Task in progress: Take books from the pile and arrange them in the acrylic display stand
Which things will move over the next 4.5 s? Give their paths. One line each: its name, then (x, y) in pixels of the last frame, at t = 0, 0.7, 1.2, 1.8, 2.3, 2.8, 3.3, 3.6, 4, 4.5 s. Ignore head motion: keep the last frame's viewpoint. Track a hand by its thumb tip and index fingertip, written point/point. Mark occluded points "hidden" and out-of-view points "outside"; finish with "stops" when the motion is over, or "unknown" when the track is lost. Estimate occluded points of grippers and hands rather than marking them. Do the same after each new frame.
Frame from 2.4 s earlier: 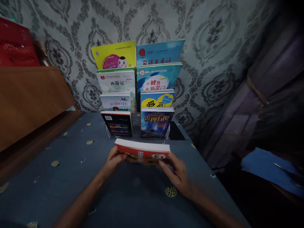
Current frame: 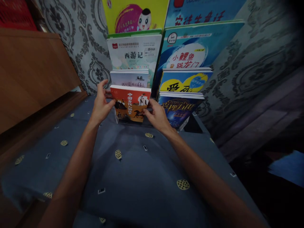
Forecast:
left hand: (119, 101)/(112, 82) (113, 100)/(117, 88) (115, 101)/(118, 88) (118, 99)/(110, 86) (117, 99)/(118, 92) (117, 99)/(117, 93) (119, 102)/(119, 99) (119, 102)/(118, 96) (119, 103)/(119, 96) (121, 101)/(118, 94)
right hand: (144, 110)/(140, 101) (143, 113)/(142, 102) (143, 112)/(142, 106) (138, 114)/(145, 97) (140, 114)/(145, 99) (141, 117)/(143, 104) (142, 118)/(142, 113) (141, 107)/(144, 92) (143, 106)/(146, 86) (142, 104)/(143, 88)

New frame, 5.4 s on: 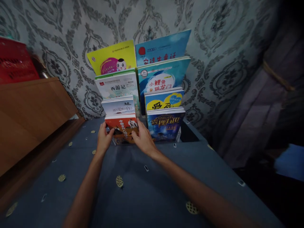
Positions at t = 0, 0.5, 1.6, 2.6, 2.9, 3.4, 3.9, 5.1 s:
left hand: (114, 128)/(111, 120) (113, 137)/(111, 130) (107, 120)/(102, 113) (107, 111)/(103, 100) (106, 110)/(104, 100) (107, 111)/(103, 100) (105, 110)/(101, 100) unknown
right hand: (133, 130)/(134, 115) (142, 146)/(140, 133) (136, 131)/(137, 116) (128, 115)/(132, 99) (128, 115)/(133, 98) (127, 115)/(132, 97) (131, 119)/(133, 101) (151, 80)/(144, 65)

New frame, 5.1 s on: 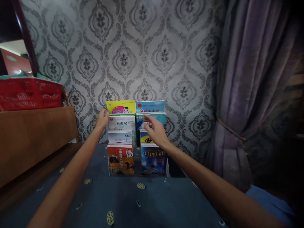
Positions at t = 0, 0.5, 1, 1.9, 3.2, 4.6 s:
right hand: (145, 124)/(141, 115) (142, 113)/(138, 107) (143, 106)/(138, 101) (156, 113)/(149, 106) (143, 106)/(137, 104) (141, 105)/(137, 105)

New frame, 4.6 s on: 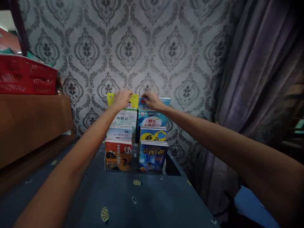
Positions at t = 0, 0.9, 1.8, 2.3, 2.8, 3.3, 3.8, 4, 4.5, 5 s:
left hand: (131, 95)/(132, 97) (131, 95)/(133, 97) (104, 101)/(107, 97) (109, 104)/(110, 105) (109, 104)/(109, 105) (110, 104)/(108, 105) (112, 105)/(110, 107) (114, 104)/(110, 106) (113, 105)/(110, 107) (108, 105)/(107, 107)
right hand: (145, 100)/(140, 100) (145, 100)/(140, 99) (137, 97)/(136, 96) (139, 98)/(135, 96) (139, 98)/(137, 98) (140, 98)/(136, 98) (140, 98)/(137, 98) (140, 98)/(137, 98) (142, 99)/(138, 92) (157, 102)/(153, 95)

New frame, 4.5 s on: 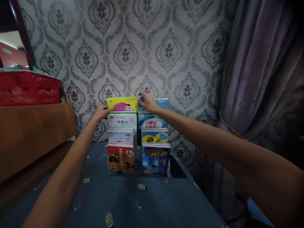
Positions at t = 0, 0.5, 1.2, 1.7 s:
left hand: (113, 109)/(111, 112) (108, 110)/(107, 112) outside outside
right hand: (141, 102)/(137, 95) (155, 104)/(150, 97) (173, 176)/(178, 166) (177, 178)/(178, 169)

